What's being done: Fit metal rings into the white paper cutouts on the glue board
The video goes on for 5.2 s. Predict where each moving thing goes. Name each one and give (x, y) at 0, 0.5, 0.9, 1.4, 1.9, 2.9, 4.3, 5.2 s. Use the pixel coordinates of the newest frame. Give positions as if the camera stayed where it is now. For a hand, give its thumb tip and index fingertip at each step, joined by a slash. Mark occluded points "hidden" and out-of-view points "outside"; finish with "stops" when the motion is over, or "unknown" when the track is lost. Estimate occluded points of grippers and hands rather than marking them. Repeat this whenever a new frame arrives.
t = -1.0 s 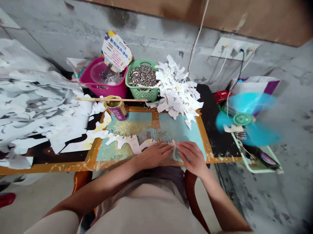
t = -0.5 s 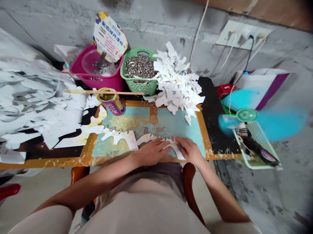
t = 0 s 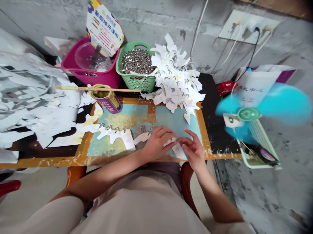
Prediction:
white paper cutout with metal rings: (166, 140) (157, 140) (154, 143) (154, 143) (154, 143) (154, 143) (153, 142) (160, 144)
left hand: (175, 141)/(176, 137) (159, 151)/(163, 150) (149, 160)/(151, 161) (66, 177)/(64, 174) (73, 173)/(59, 165) (77, 178)/(69, 170) (107, 182)/(103, 165) (160, 140)/(162, 143)
right hand: (184, 144)/(186, 130) (178, 161)/(172, 142) (172, 151)/(173, 136) (155, 155)/(151, 152) (156, 156)/(153, 153) (164, 154)/(163, 150) (172, 147)/(170, 139) (170, 146)/(167, 134)

